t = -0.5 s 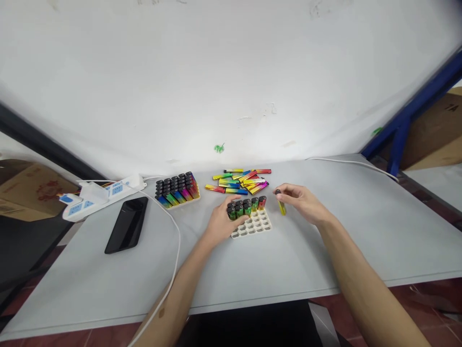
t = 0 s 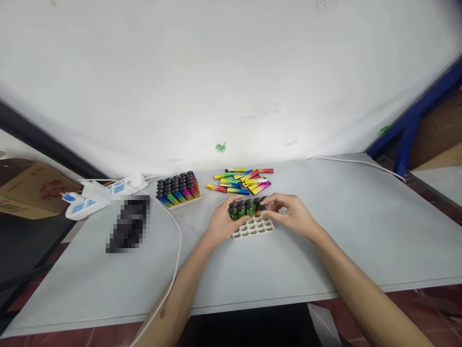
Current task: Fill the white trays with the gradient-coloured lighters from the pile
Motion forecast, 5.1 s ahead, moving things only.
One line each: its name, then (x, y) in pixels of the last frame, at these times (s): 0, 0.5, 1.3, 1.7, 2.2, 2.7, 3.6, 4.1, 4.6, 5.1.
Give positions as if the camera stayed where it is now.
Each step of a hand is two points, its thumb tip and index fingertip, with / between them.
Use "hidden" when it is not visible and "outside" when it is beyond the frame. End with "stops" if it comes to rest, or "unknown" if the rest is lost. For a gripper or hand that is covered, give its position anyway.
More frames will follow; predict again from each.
red-yellow gradient lighter: (262, 184) (262, 184) (262, 184) (267, 184) (287, 189) (288, 189) (280, 199) (269, 208) stops
right hand: (262, 213)/(262, 207) (260, 214)/(257, 206) (267, 190)/(264, 179) (270, 186)/(270, 184) (290, 174)/(282, 189) (286, 178)/(285, 194) (276, 193)/(277, 196) (272, 205)/(273, 201) stops

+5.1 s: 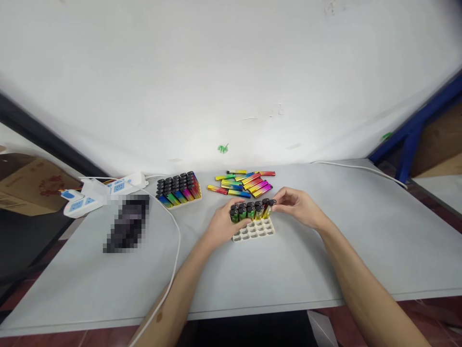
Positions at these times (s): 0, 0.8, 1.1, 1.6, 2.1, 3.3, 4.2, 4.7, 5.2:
magenta-yellow gradient lighter: (263, 190) (269, 194) (274, 198) (293, 191) (291, 197) (287, 197) (272, 206) (237, 221) (235, 218)
left hand: (249, 221)/(245, 202) (250, 221)/(246, 202) (250, 221)/(246, 202) (250, 221)/(246, 203) (250, 221)/(246, 203) (250, 221)/(246, 202) (242, 232)/(240, 204) stops
right hand: (271, 208)/(276, 204) (273, 200)/(271, 190) (277, 200)/(277, 197) (294, 178)/(285, 193) (292, 179)/(290, 202) (285, 183)/(288, 204) (268, 210)/(269, 204) (236, 225)/(240, 219) (263, 183)/(271, 181)

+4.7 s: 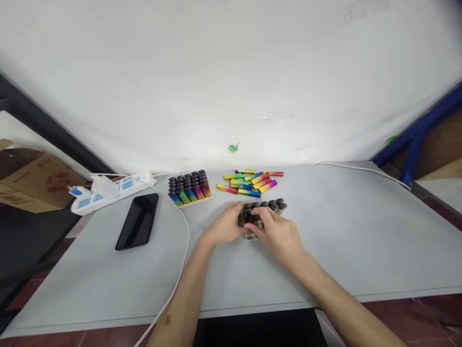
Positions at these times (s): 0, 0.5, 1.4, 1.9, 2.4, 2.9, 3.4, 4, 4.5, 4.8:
magenta-yellow gradient lighter: (268, 186) (268, 186) (266, 191) (282, 188) (295, 192) (296, 191) (293, 191) (303, 199) (257, 217) (256, 216)
left hand: (254, 232)/(256, 210) (257, 230)/(255, 209) (252, 225)/(254, 211) (255, 225)/(252, 208) (255, 226)/(252, 208) (256, 224)/(252, 210) (255, 224)/(252, 211) (256, 226)/(252, 206) (258, 231)/(253, 200) (256, 228)/(253, 198)
right hand: (249, 223)/(252, 218) (273, 182)/(279, 181) (274, 194)/(274, 189) (288, 184)/(289, 185) (295, 177)/(289, 185) (295, 179)/(290, 186) (291, 181)/(286, 187) (294, 189)/(296, 195) (263, 222)/(260, 216) (260, 218)/(258, 216)

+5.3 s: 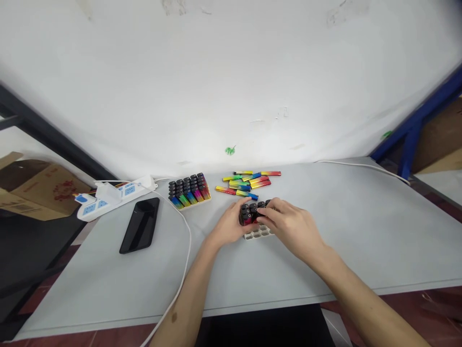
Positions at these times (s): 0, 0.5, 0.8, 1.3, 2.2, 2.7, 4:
red-yellow gradient lighter: (261, 183) (261, 183) (261, 183) (268, 189) (289, 186) (288, 190) (300, 202)
right hand: (263, 215)/(261, 214) (272, 187)/(269, 188) (273, 188)/(268, 179) (274, 193)/(274, 190) (287, 174)/(283, 181) (284, 180)/(287, 194) (295, 207)/(296, 199)

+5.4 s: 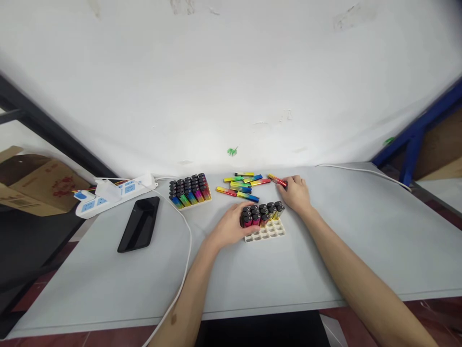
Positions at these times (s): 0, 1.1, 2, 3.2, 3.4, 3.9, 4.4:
red-yellow gradient lighter: (278, 180) (302, 191) (294, 190) (275, 214) stops
right hand: (279, 185)/(282, 181) (302, 181)/(303, 197) (295, 181)/(288, 190) (277, 213)/(276, 205) (275, 217)/(274, 210) (280, 217)/(280, 211) (280, 216)/(278, 210)

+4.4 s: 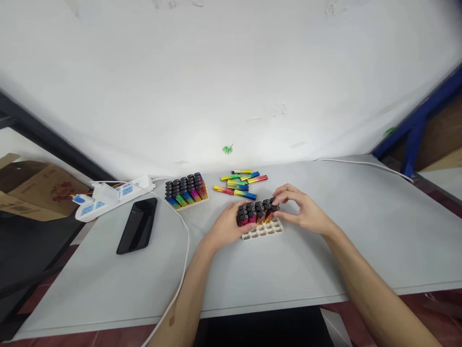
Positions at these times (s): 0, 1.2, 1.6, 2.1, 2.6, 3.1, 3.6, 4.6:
yellow gradient lighter: (241, 172) (237, 172) (241, 169) (295, 182) (295, 191) (301, 195) (300, 196) (286, 216)
left hand: (256, 226)/(252, 203) (256, 227)/(252, 204) (257, 227)/(252, 204) (256, 224)/(251, 202) (252, 214)/(249, 201) (249, 206)/(250, 202) (256, 213)/(245, 194) (228, 179)/(232, 172)
right hand: (275, 213)/(274, 207) (239, 173)/(241, 171) (242, 172)/(244, 171) (287, 183)/(288, 186) (295, 178)/(289, 193) (300, 176)/(297, 194) (298, 180)/(293, 193) (287, 201)/(285, 195)

